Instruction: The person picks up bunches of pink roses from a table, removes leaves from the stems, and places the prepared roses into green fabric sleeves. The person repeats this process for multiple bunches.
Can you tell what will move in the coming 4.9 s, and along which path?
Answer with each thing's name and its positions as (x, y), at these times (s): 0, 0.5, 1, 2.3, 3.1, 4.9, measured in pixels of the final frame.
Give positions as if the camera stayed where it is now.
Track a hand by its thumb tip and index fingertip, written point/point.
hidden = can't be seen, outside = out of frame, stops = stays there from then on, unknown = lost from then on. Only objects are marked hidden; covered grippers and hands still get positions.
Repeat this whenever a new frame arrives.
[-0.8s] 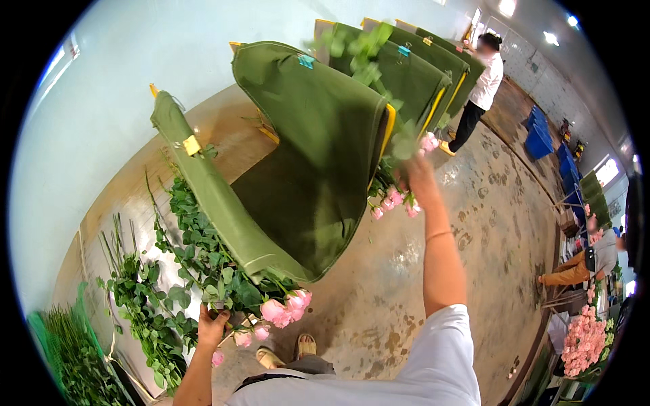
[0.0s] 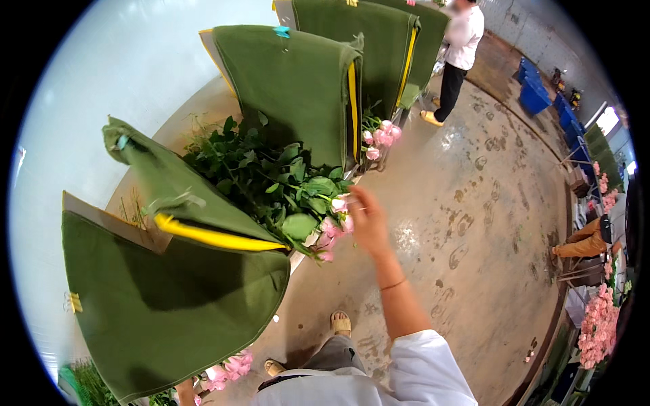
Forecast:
long-stemmed pink rose: (300, 198) (293, 198) (310, 201) (316, 194) (314, 143) (326, 97)
leafy bunch of pink roses: (269, 185) (269, 185) (261, 177) (260, 173) (259, 166) (249, 176)
left hand: (186, 363)/(179, 360) (261, 389)/(258, 383) (307, 206)/(300, 189) (293, 200)/(302, 198) (303, 198)/(288, 185) (294, 213)/(280, 210)
right hand: (347, 205)/(346, 194) (328, 210)/(335, 207) (323, 213)/(314, 207) (345, 193)/(335, 186) (326, 148)/(319, 144) (364, 150)/(336, 137)

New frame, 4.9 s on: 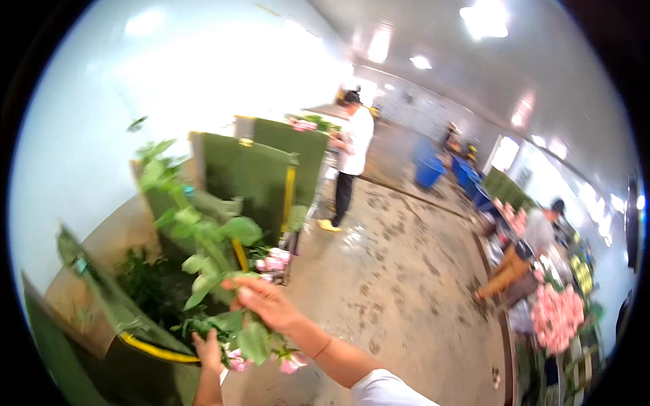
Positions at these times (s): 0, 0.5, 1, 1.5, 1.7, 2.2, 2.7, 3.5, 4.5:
long-stemmed pink rose: (216, 259) (195, 308) hidden outside outside outside outside hidden hidden
leafy bunch of pink roses: (173, 299) (225, 369) stops
left hand: (212, 332)/(200, 328) outside unknown
right hand: (244, 294)/(227, 283) (236, 391)/(217, 379) unknown

